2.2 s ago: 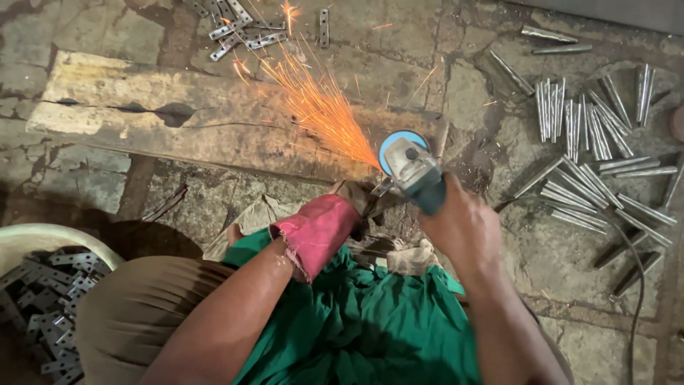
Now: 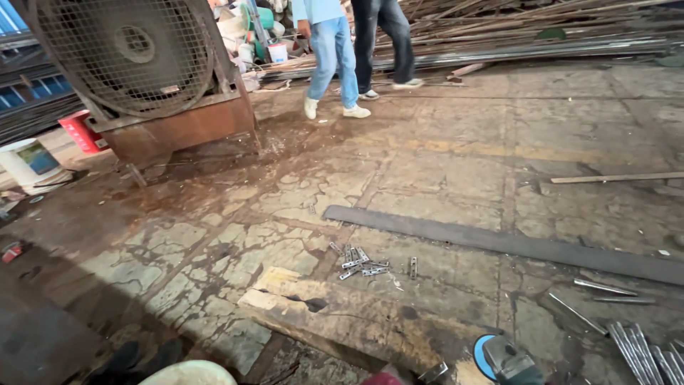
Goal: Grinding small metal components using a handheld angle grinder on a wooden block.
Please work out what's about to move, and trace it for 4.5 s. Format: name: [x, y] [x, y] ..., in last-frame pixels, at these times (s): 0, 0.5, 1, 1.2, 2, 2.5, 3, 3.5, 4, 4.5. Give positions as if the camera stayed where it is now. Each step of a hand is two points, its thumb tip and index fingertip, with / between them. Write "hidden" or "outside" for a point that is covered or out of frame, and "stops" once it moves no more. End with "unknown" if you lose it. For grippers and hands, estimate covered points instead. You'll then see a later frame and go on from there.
angle grinder with blue disc: hidden hidden hidden [501, 351] [464, 352] [460, 354] [460, 355] [455, 364] [455, 360] [448, 351]
small metal plate with holes: [432, 374] [441, 369] [450, 363] [444, 361] [417, 355] [417, 359] [424, 361] [420, 370] [422, 366] [408, 350]
left hand: [415, 339]/[417, 336] [380, 325]/[383, 322] [331, 328]/[333, 325] [350, 353]/[353, 351] [385, 372]/[389, 379] [390, 381]/[398, 383] outside [415, 376]/[420, 380] outside [381, 374]/[384, 376]

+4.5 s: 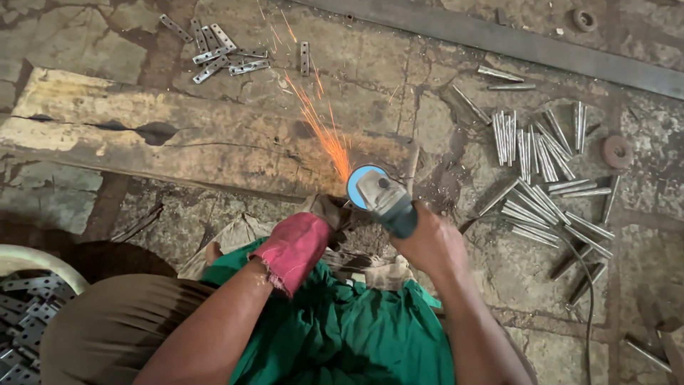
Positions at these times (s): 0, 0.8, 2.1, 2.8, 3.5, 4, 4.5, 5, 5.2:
angle grinder with blue disc: [389, 203] [385, 203] [406, 191] [415, 201] [413, 199] [396, 200] [384, 201] [385, 204] [394, 199]
small metal plate with holes: [346, 209] [353, 216] [362, 205] [366, 214] [359, 210] [364, 223] [355, 219] [355, 223] [360, 220]
left hand: [319, 240]/[322, 239] [327, 251]/[329, 252] [335, 242]/[333, 246] [327, 247]/[326, 252] [324, 251]/[323, 254] [307, 243]/[305, 241] [320, 242]/[317, 248] [316, 244]/[323, 243] [305, 246]/[314, 247]
right hand: [391, 238]/[416, 206] [390, 236]/[411, 206] [407, 228]/[430, 201] [416, 238]/[440, 204] [414, 238]/[439, 206] [400, 237]/[424, 205] [389, 236]/[411, 208] [393, 237]/[412, 211] [397, 236]/[419, 205]

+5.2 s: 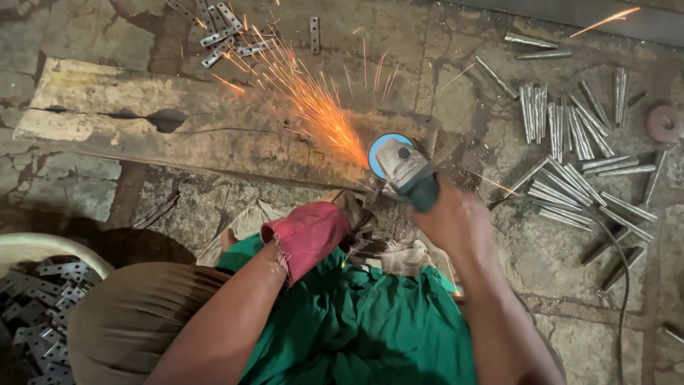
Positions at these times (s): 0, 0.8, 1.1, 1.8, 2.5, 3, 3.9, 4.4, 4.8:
angle grinder with blue disc: [410, 174] [428, 168] [419, 173] [400, 182] [397, 183] [398, 186] [406, 174] [395, 175] [408, 184]
left hand: [316, 221]/[325, 222] [318, 226]/[328, 225] [334, 227]/[341, 226] [317, 231]/[327, 232] [333, 227]/[332, 232] [322, 232]/[327, 237] [338, 228]/[337, 231] [339, 234]/[336, 229] [467, 309]/[463, 304]
right hand: [414, 215]/[438, 181] [432, 207]/[458, 171] [421, 214]/[449, 174] [406, 219]/[429, 189] [410, 219]/[426, 189] [412, 223]/[429, 194] [409, 213]/[433, 179] [403, 214]/[425, 190] [418, 233]/[430, 198]

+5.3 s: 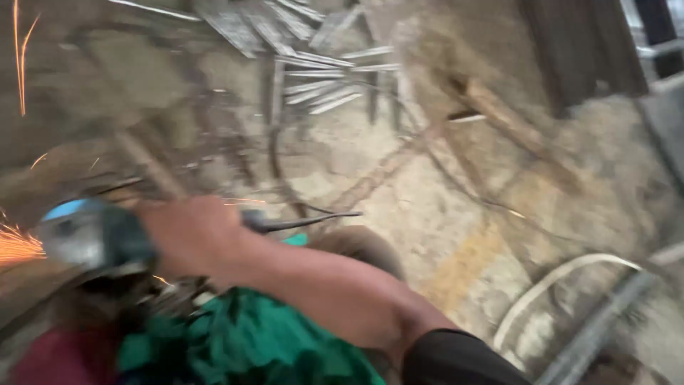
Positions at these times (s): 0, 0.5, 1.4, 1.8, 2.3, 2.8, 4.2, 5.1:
angle grinder with blue disc: [105, 237] [146, 207] [133, 238] [143, 212] [142, 208] [130, 242] [141, 191] [131, 171]
small metal plate with holes: hidden [110, 253] [130, 274] [129, 259] [119, 257] [131, 270] [69, 276] [115, 237]
left hand: [266, 261]/[269, 256] [118, 316]/[132, 314] [116, 322]/[134, 289] [132, 309]/[140, 287] [131, 278]/[144, 274] [147, 264]/[155, 264] [44, 321]/[60, 303] [100, 269]/[109, 272]
right hand: [175, 255]/[161, 225] [199, 220]/[183, 191] [192, 244]/[173, 214] [196, 230]/[179, 195] [192, 233]/[181, 191] [193, 246]/[166, 211] [183, 223]/[180, 178] [170, 214]/[167, 159]

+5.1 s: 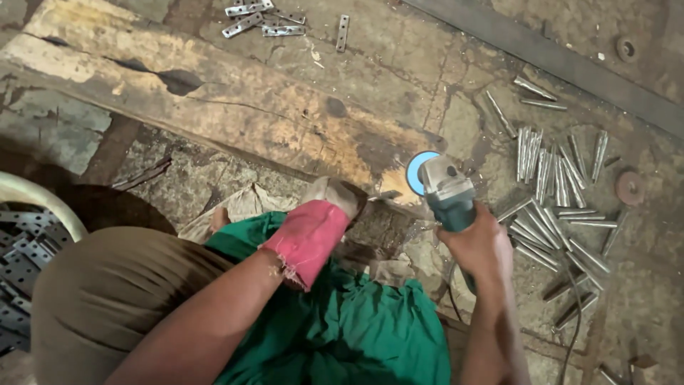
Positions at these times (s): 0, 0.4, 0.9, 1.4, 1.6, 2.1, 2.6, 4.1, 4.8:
angle grinder with blue disc: [449, 192] [450, 197] [446, 198] [435, 197] [433, 199] [425, 198] [420, 200] [423, 192] [413, 201]
left hand: [356, 199]/[348, 202] [338, 219]/[350, 212] [342, 221]/[351, 217] [344, 217]/[351, 212] [343, 216]/[350, 210] [337, 228]/[334, 232] [339, 228]/[347, 225] [337, 228]/[337, 230] [337, 231]/[337, 232]
right hand: [437, 232]/[467, 208] [440, 234]/[469, 211] [441, 237]/[466, 210] [432, 237]/[463, 202] [431, 238]/[461, 202] [427, 232]/[449, 202] [420, 232]/[444, 206] [419, 227]/[446, 199] [418, 234]/[444, 200]

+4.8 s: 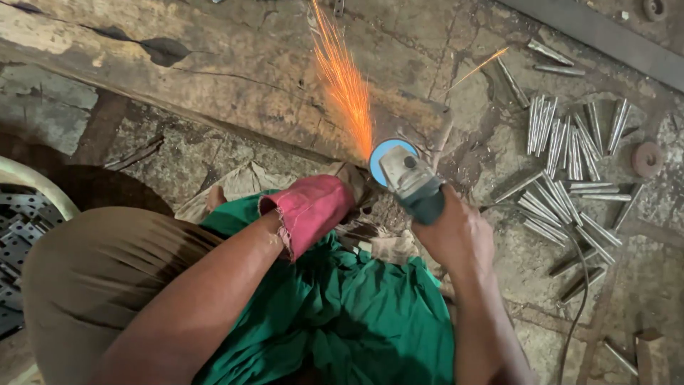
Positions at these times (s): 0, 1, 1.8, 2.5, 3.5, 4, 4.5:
angle grinder with blue disc: [414, 185] [417, 183] [401, 183] [436, 181] [449, 179] [443, 182] [439, 187]
small metal plate with holes: [370, 184] [370, 188] [368, 187] [379, 186] [376, 173] [389, 182] [385, 186]
left hand: [333, 214]/[333, 215] [325, 220]/[327, 221] [340, 212]/[348, 208] [330, 219]/[328, 222] [335, 203]/[341, 205] [348, 209]/[350, 206] [345, 212]/[344, 218]
right hand: [417, 220]/[446, 185] [422, 221]/[444, 194] [405, 221]/[434, 188] [432, 220]/[466, 183] [439, 216]/[472, 188] [436, 221]/[472, 186] [432, 224]/[470, 187]

